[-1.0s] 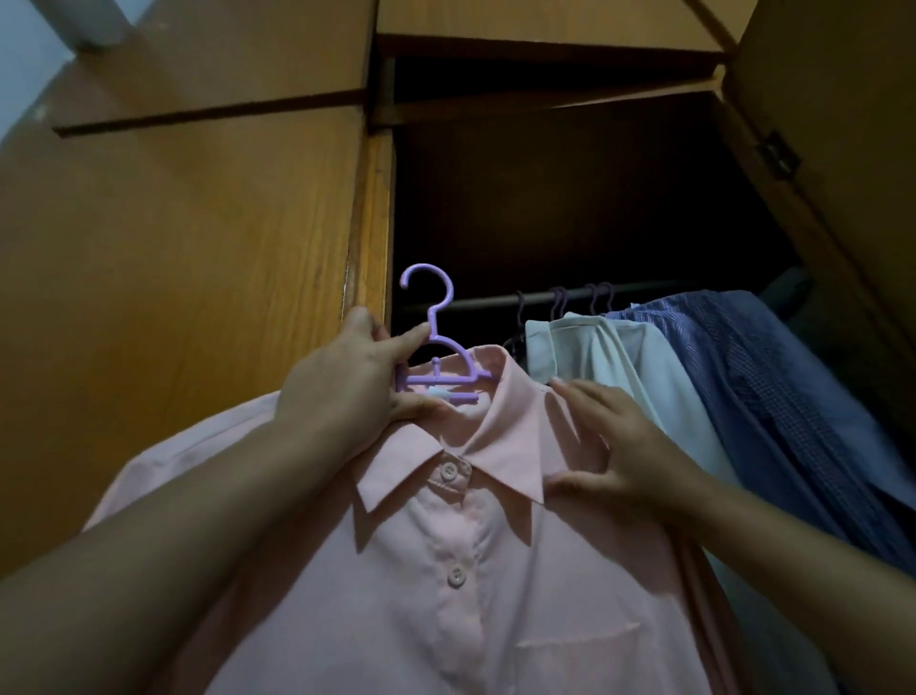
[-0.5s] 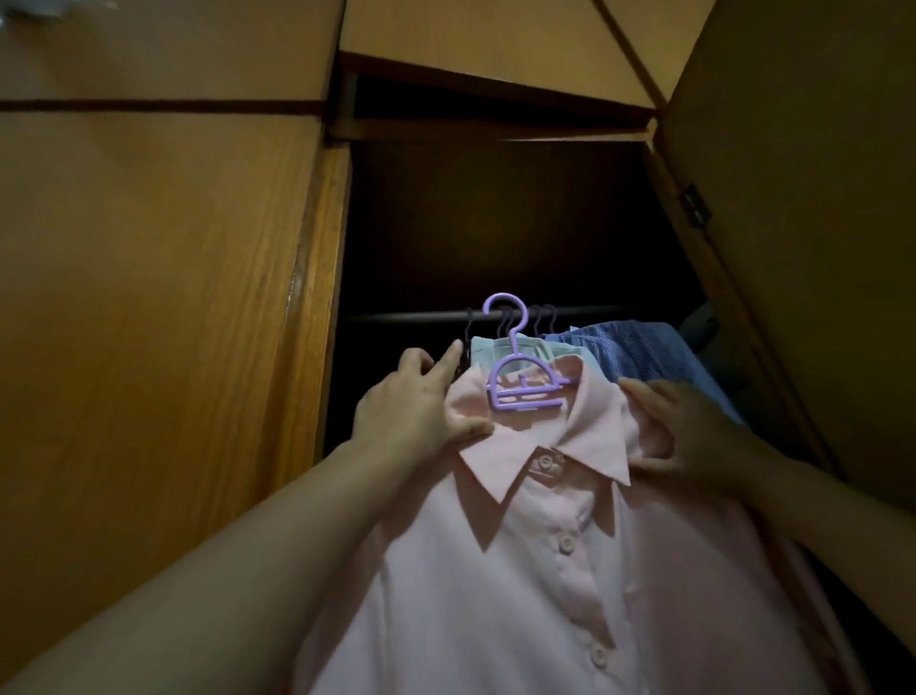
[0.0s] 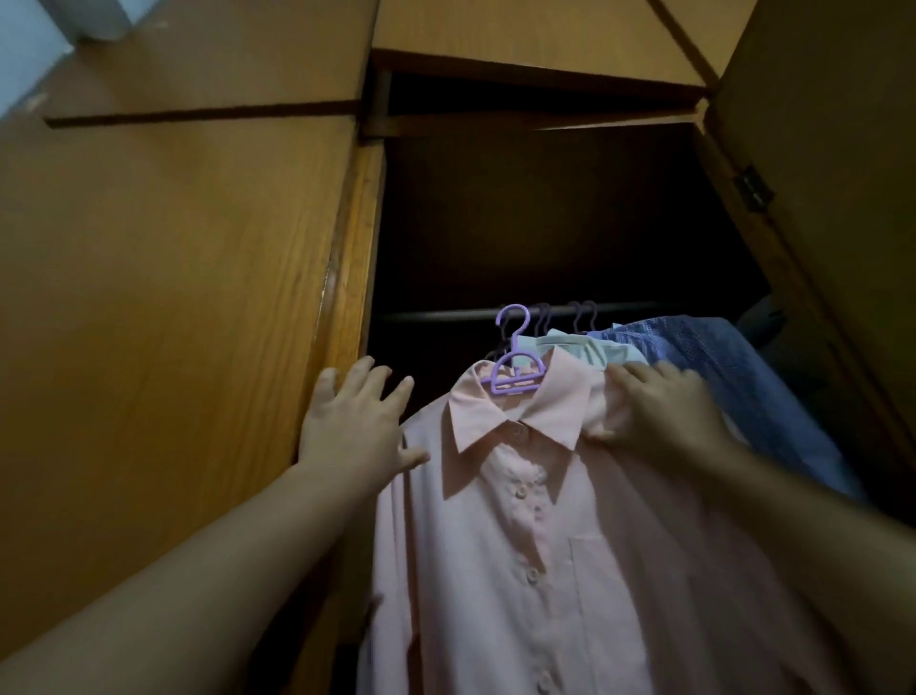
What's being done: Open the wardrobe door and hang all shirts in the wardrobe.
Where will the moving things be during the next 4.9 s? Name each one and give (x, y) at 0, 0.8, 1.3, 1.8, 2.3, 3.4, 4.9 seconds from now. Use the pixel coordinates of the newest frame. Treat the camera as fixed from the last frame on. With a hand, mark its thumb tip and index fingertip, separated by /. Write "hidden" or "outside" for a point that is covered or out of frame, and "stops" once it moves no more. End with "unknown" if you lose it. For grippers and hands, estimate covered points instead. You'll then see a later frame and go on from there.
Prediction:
pink shirt on purple hanger: (541, 545) hidden hidden (486, 515) (482, 565) stops

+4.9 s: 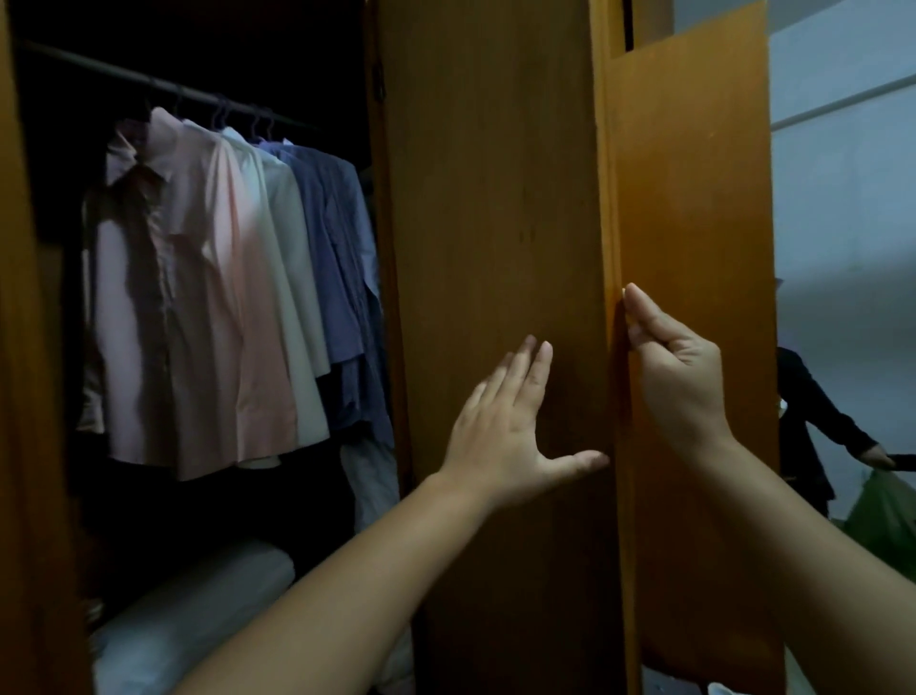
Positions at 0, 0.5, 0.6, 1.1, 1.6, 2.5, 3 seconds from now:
wooden wardrobe door with sticker: (508, 308) (494, 320) (490, 315) (476, 324) (286, 326) (284, 333) (283, 340)
left hand: (603, 452)/(545, 333) (620, 461)/(564, 341) (610, 460)/(553, 342) (427, 488)/(335, 353) (187, 489)/(106, 353) (124, 465)/(68, 354) (125, 469)/(66, 357)
right hand: (635, 325)/(629, 282) (611, 326)/(610, 288) (601, 326)/(597, 288) (394, 354)/(392, 310) (165, 385)/(156, 324) (133, 443)/(166, 353) (131, 442)/(165, 353)

